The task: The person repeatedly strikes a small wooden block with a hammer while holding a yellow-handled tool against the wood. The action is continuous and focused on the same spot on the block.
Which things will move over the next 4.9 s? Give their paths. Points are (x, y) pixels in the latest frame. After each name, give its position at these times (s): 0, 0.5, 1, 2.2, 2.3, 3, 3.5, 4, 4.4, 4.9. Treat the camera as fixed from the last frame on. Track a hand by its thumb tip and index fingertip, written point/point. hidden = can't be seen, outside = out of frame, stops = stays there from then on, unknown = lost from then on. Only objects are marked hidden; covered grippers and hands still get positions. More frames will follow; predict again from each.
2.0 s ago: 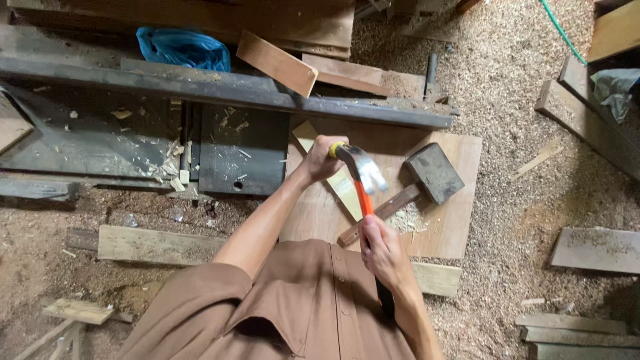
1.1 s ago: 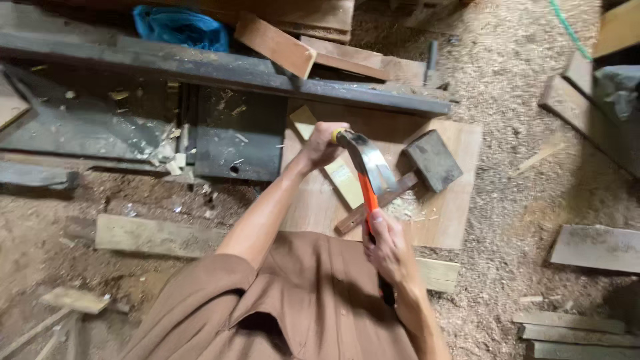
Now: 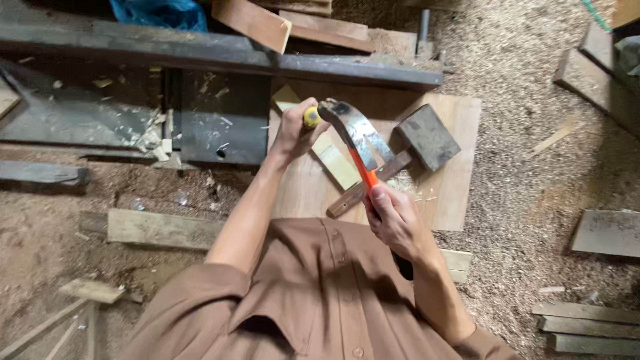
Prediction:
claw hammer with orange and black handle: (366, 172) (348, 175) (335, 172) (349, 179) (347, 177) (352, 178) (339, 170) (347, 178) (345, 179) (335, 176)
yellow-handled chisel: (312, 118) (309, 141) (304, 136) (306, 138) (306, 136) (305, 134) (304, 140) (306, 137) (302, 134) (304, 131)
left hand: (329, 123)/(319, 119) (317, 145)/(318, 149) (327, 135)/(319, 143) (317, 139)/(315, 140) (316, 138)/(318, 137) (319, 137)/(321, 137) (321, 137)/(325, 141) (320, 134)/(321, 135) (324, 132)/(317, 142) (325, 130)/(317, 141)
right hand: (377, 189)/(371, 214) (359, 214)/(356, 204) (351, 195)/(349, 215) (352, 195)/(348, 216) (354, 195)/(350, 217) (360, 195)/(354, 218) (351, 195)/(350, 212) (356, 192)/(352, 212) (351, 194)/(346, 214) (347, 197)/(347, 211)

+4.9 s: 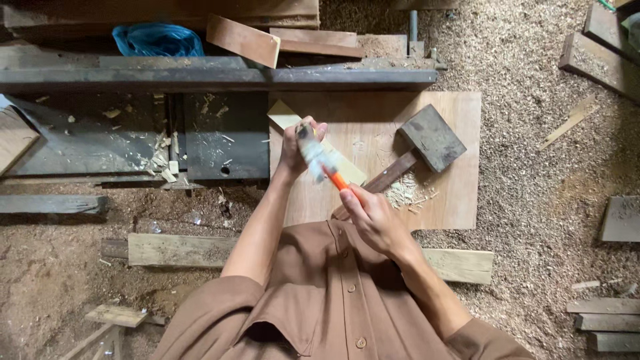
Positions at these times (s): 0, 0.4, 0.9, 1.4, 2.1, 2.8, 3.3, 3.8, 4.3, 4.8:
claw hammer with orange and black handle: (333, 175) (333, 173) (343, 181) (357, 182) (339, 176) (343, 174) (354, 180) (352, 183) (340, 178) (352, 182)
yellow-handled chisel: (303, 131) (312, 131) (304, 130) (311, 137) (309, 133) (309, 140) (314, 141) (311, 143) (308, 138) (312, 142)
left hand: (324, 128)/(317, 140) (327, 128)/(318, 140) (326, 126)/(316, 137) (327, 134)/(328, 127) (333, 129)/(323, 140) (326, 138)/(333, 133) (326, 138)/(328, 138) (325, 139)/(329, 137) (331, 131)/(323, 141) (326, 138)/(332, 135)
right hand: (346, 196)/(350, 210) (348, 196)/(352, 215) (353, 195)/(353, 220) (371, 207)/(364, 232) (351, 191)/(355, 211) (356, 194)/(356, 210) (361, 194)/(363, 215) (360, 192)/(358, 215) (353, 196)/(357, 214) (360, 195)/(359, 219)

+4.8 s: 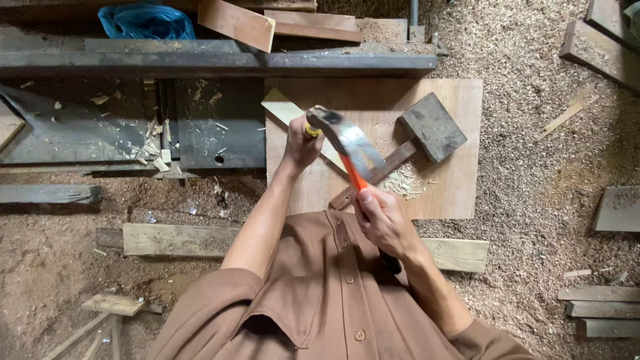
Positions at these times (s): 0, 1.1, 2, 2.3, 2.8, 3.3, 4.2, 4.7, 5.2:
claw hammer with orange and black handle: (354, 172) (355, 168) (360, 176) (369, 182) (369, 172) (365, 181) (359, 169) (356, 181) (360, 185)
yellow-handled chisel: (311, 130) (312, 127) (315, 130) (310, 126) (302, 112) (311, 124) (294, 112) (298, 115) (307, 119)
left hand: (326, 126)/(332, 123) (324, 124)/(330, 120) (337, 137)/(343, 142) (327, 131)/(336, 132) (322, 115)/(320, 125) (330, 120)/(328, 134) (319, 108)/(313, 122) (319, 110)/(317, 122) (326, 129)/(324, 125)
right hand: (362, 185)/(362, 211) (351, 198)/(350, 197) (351, 201)/(357, 204) (359, 204)/(369, 215) (364, 199)/(366, 209) (354, 199)/(357, 194) (360, 201)/(359, 202) (353, 206)/(351, 202) (353, 208)/(352, 202)

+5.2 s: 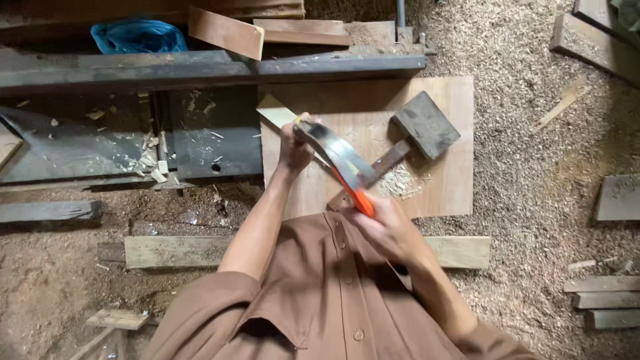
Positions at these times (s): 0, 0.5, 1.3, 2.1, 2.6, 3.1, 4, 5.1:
claw hammer with orange and black handle: (353, 184) (344, 169) (360, 163) (352, 175) (367, 172) (353, 167) (358, 168) (354, 170)
yellow-handled chisel: (299, 122) (303, 133) (266, 102) (298, 122) (311, 122) (310, 130) stops
left hand: (318, 131)/(316, 127) (322, 127)/(325, 133) (292, 95)/(290, 113) (323, 123)/(327, 124) (326, 123)/(324, 127) (327, 126)/(329, 126) (328, 127)/(325, 137) (324, 133)/(326, 135)
right hand: (347, 208)/(346, 201) (346, 199)/(345, 204) (359, 197)/(354, 196) (350, 203)/(352, 202) (355, 193)/(353, 198) (351, 195)/(354, 202) (351, 186)/(353, 188) (353, 193)/(365, 207)

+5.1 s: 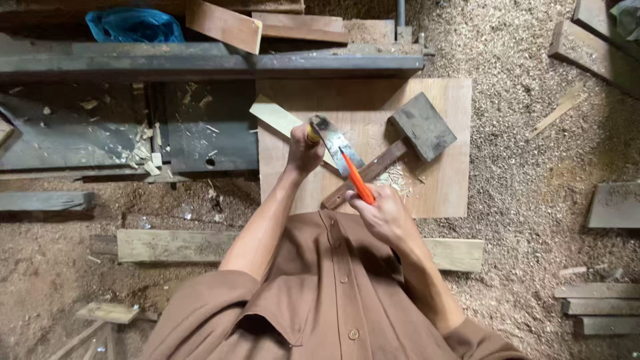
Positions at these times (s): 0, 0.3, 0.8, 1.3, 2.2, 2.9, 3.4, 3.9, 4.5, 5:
claw hammer with orange and black handle: (353, 173) (359, 182) (365, 170) (345, 172) (371, 189) (353, 185) (367, 191) (371, 168) (367, 185) (341, 172)
yellow-handled chisel: (313, 134) (309, 137) (280, 107) (306, 129) (313, 137) (310, 132) (312, 135) (286, 106) (278, 115) (309, 119)
left hand: (325, 134)/(327, 136) (324, 130)/(327, 136) (302, 103)/(298, 119) (325, 121)/(320, 134) (332, 137)/(330, 138) (336, 133)/(330, 140) (329, 138)/(330, 145) (311, 104)/(304, 118) (302, 111)/(297, 126) (319, 115)/(319, 131)
right hand: (352, 196)/(363, 210) (347, 198)/(363, 212) (357, 194)/(361, 209) (348, 201)/(345, 200) (353, 203)/(365, 217) (351, 209)/(354, 212) (354, 211)/(360, 210) (360, 198)/(364, 210) (354, 209)/(364, 228) (351, 207)/(355, 216)

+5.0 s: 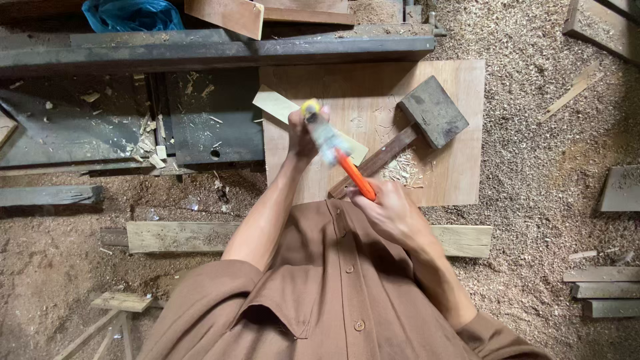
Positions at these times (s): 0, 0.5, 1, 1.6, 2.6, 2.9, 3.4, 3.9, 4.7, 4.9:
claw hammer with orange and black handle: (345, 163) (363, 163) (364, 177) (362, 163) (367, 172) (359, 157) (361, 166) (357, 170) (360, 165) (368, 158)
yellow-handled chisel: (310, 108) (314, 123) (309, 120) (315, 123) (313, 124) (313, 123) (305, 123) (304, 120) (317, 126) (322, 120)
left hand: (320, 104)/(321, 121) (328, 119)/(334, 115) (327, 121)/(332, 127) (328, 123)/(331, 126) (327, 120)/(328, 129) (326, 121)/(327, 127) (319, 124)/(323, 127) (332, 119)/(328, 118) (333, 125)/(333, 133) (338, 119)/(335, 122)
right hand: (357, 199)/(361, 208) (360, 190)/(368, 203) (357, 196)/(363, 205) (361, 191)/(370, 205) (363, 198)/(359, 202) (356, 190)/(355, 199) (383, 183)/(367, 203) (372, 185)/(371, 207) (368, 181)/(369, 204) (378, 178)/(374, 203)

